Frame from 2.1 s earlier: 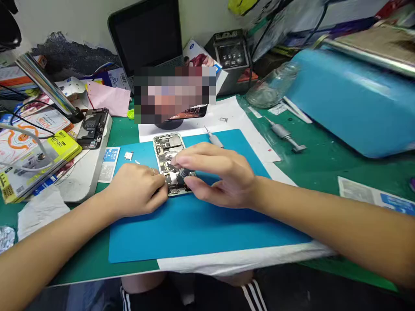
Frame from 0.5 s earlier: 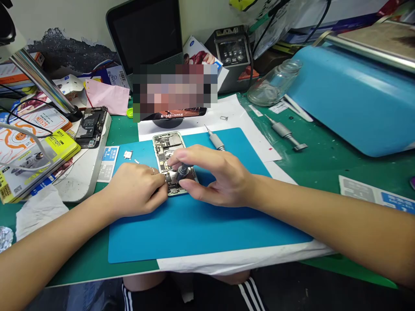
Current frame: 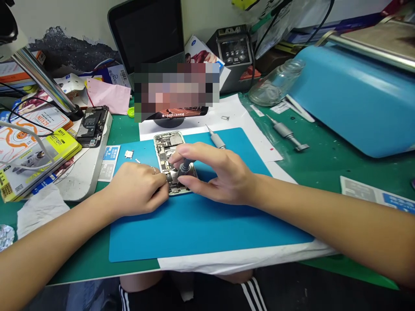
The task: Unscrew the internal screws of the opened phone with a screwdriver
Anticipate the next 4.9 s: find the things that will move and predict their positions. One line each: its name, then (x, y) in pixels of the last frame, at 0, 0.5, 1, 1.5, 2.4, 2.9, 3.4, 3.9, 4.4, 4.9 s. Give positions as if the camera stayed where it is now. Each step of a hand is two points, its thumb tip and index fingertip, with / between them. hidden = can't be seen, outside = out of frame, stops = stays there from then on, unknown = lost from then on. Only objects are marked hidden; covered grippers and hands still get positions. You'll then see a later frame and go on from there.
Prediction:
dark gray precision screwdriver: (184, 168) (207, 152) (211, 121) (200, 145) (211, 140) (208, 145) (207, 151) (205, 145) (183, 154) (173, 161)
left hand: (166, 184)/(152, 193) (166, 183)/(152, 192) (166, 181)/(152, 192) (175, 184)/(170, 178) (151, 170)/(147, 185) (167, 208)/(164, 212) (172, 212)/(176, 205) (177, 213)/(184, 197) (191, 229)/(189, 192) (201, 242)/(185, 194)
right hand: (182, 180)/(176, 155) (196, 169)/(222, 129) (201, 133)/(208, 92) (193, 158)/(203, 124) (199, 152)/(205, 118) (195, 159)/(214, 122) (193, 166)/(222, 124) (193, 162)/(221, 124) (174, 171)/(189, 139) (168, 175)/(166, 147)

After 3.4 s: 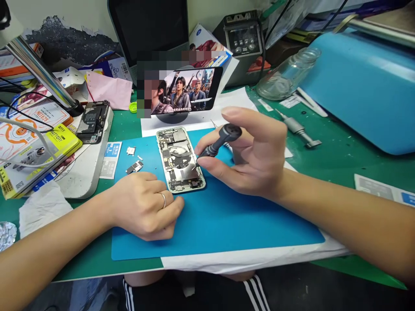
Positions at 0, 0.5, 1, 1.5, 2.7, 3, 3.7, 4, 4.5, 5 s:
dark gray precision screwdriver: (215, 147) (213, 141) (189, 151) (177, 158) (172, 167) stops
left hand: (176, 211)/(180, 203) (180, 212)/(187, 195) (194, 228)/(192, 190) (205, 241)/(188, 192) (200, 235)/(185, 197) (199, 233)/(182, 203) stops
right hand: (199, 163)/(235, 116) (199, 159)/(234, 116) (178, 168)/(197, 133) (171, 172)/(171, 142) (168, 177)/(162, 163) (174, 174)/(164, 166) (172, 180)/(163, 162) (171, 183)/(161, 156) (173, 174)/(163, 150) (174, 189)/(162, 159)

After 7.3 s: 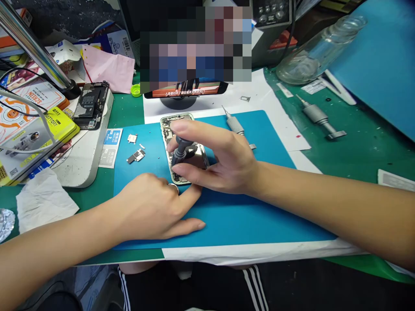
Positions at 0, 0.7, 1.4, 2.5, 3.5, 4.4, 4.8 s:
dark gray precision screwdriver: hidden hidden (192, 144) hidden hidden (227, 137) (234, 129)
light gray precision screwdriver: (236, 126) (236, 126) (236, 126) (236, 126) (236, 126) (235, 118) (234, 117)
left hand: (201, 222)/(183, 197) (200, 221)/(181, 197) (204, 220)/(195, 200) (159, 166)/(149, 169) (143, 153)/(144, 155) (155, 172)/(151, 173) (155, 172)/(151, 175)
right hand: (179, 166)/(183, 131) (182, 163)/(179, 126) (181, 162)/(192, 110) (185, 148)/(201, 97) (223, 142)/(256, 62) (228, 131)/(212, 137) (231, 123)/(219, 111)

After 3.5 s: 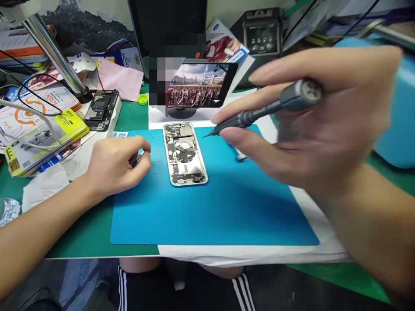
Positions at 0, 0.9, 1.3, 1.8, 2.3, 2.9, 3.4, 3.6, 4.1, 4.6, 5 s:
dark gray precision screwdriver: hidden (223, 144) (229, 137) stops
light gray precision screwdriver: (239, 153) (232, 132) (231, 128) (277, 110) (269, 112) (214, 145) (199, 154) (196, 155) (194, 155) (194, 157) (191, 162)
left hand: (147, 153)/(148, 156) (157, 172)/(153, 173) (157, 172)/(153, 174) (158, 173)/(154, 174) (169, 191)/(174, 183) (178, 210)/(184, 197) (181, 202)/(185, 189) (183, 206)/(184, 190) (183, 212)/(185, 186) (183, 210)/(184, 187) (184, 209)/(183, 189)
right hand: (217, 147)/(240, 87) (225, 139)/(210, 144) (228, 133)/(218, 122) (283, 98)/(254, 101) (248, 130)/(239, 105) (194, 163)/(201, 142) (188, 170)/(207, 132) (187, 171)/(205, 131) (186, 170)/(203, 132) (187, 171)/(196, 135) (186, 180)/(186, 145)

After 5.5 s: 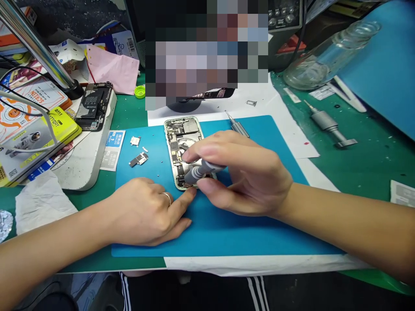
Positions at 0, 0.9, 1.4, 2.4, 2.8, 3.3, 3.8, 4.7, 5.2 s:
light gray precision screwdriver: (198, 171) (198, 165) (199, 168) (198, 163) (199, 162) (200, 162) (204, 155) (212, 150) (214, 147)
left hand: (189, 218)/(187, 198) (188, 217)/(186, 197) (187, 216)/(183, 199) (187, 219)/(187, 197) (188, 219)/(186, 199) (188, 219)/(188, 195) (186, 213)/(193, 195) (167, 171)/(159, 176) (162, 165)/(157, 169)
right hand: (197, 178)/(186, 160) (195, 175)/(188, 151) (200, 182)/(191, 159) (200, 171)/(192, 145) (194, 173)/(198, 141) (203, 173)/(209, 135) (198, 174)/(217, 122) (203, 162)/(234, 103) (204, 159)/(230, 117)

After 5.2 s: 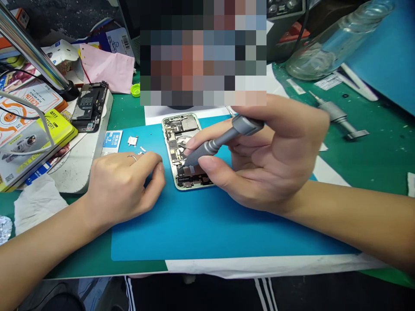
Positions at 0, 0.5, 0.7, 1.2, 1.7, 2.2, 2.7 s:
light gray precision screwdriver: (213, 145) (216, 150) (213, 174) (225, 173) (299, 66) (296, 101) (266, 132)
left hand: (160, 165)/(155, 170) (163, 177)/(155, 192) (161, 177)/(151, 188) (163, 185)/(155, 199) (171, 197)/(158, 215) (185, 225)/(175, 219) (185, 224)/(176, 220)

